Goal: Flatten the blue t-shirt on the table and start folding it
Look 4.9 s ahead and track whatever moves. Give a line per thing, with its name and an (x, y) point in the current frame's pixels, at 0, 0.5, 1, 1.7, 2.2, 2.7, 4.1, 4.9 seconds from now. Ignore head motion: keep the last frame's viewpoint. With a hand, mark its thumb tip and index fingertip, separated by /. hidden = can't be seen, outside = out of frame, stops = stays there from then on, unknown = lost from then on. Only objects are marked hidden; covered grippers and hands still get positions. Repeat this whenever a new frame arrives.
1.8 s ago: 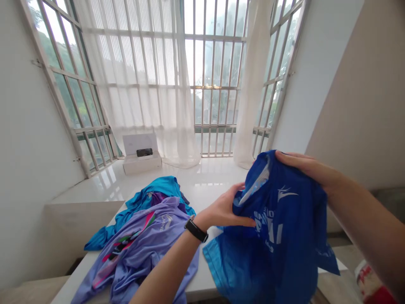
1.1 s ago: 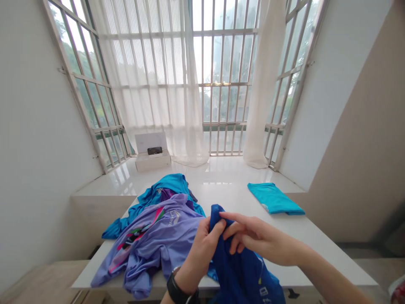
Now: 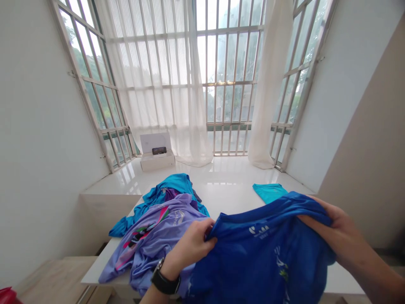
blue t-shirt: (259, 258) (269, 267) (262, 244) (264, 248) (254, 239) (254, 239) (254, 239) (252, 236)
bunch of lavender and purple shirts: (155, 238) (155, 238) (155, 238) (155, 238) (167, 237) (160, 220) (153, 218) (150, 215)
left hand: (215, 238)/(218, 233) (182, 219)/(186, 215) (179, 184)/(179, 180) (242, 225)/(232, 210) (188, 239)/(188, 219) (153, 202)/(157, 193) (178, 220)/(176, 201) (218, 205)/(214, 201)

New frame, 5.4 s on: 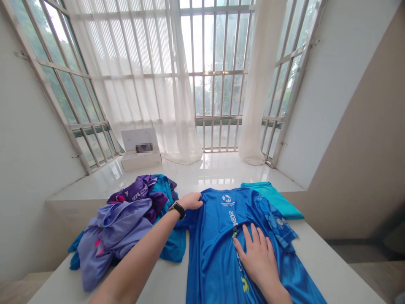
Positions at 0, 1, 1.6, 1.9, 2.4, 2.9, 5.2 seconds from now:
blue t-shirt: (237, 249) (229, 248) (232, 241) (241, 240) (242, 238) (238, 242) (245, 256)
left hand: (201, 203)/(201, 202) (223, 203)/(221, 201) (238, 208)/(235, 198) (245, 206)/(238, 195) (216, 208)/(213, 196) (188, 199)/(188, 203) unknown
right hand: (236, 241)/(244, 226) (254, 213)/(252, 211) (283, 195)/(283, 200) (287, 187)/(289, 188) (235, 223)/(235, 212) (234, 223)/(234, 212) unknown

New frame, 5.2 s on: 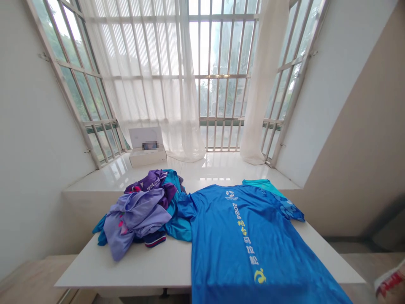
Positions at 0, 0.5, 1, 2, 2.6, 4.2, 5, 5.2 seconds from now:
blue t-shirt: (247, 243) (247, 243) (241, 239) (235, 239) (235, 239) (233, 238) (238, 233) (240, 234)

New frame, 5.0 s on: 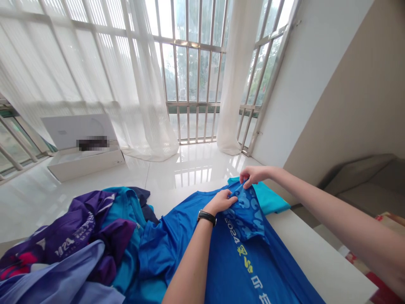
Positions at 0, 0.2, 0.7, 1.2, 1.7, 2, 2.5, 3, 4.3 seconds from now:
blue t-shirt: (231, 253) (233, 251) (233, 254) (236, 256) (230, 250) (234, 267) (239, 285) (233, 272) (240, 255)
left hand: (237, 198)/(234, 200) (232, 197)/(230, 198) (229, 197)/(229, 195) (228, 197)/(229, 195) (226, 200)/(226, 195) (195, 217)/(194, 208) (149, 283)/(159, 240) (158, 248)/(162, 243) (195, 249)/(188, 218)
right hand: (243, 189)/(242, 185) (243, 191)/(241, 185) (253, 216)/(253, 214) (262, 236)/(261, 240) (229, 218)/(232, 203) (228, 217)/(232, 202) (228, 217)/(232, 203) (223, 203)/(221, 194) (201, 222)/(198, 207)

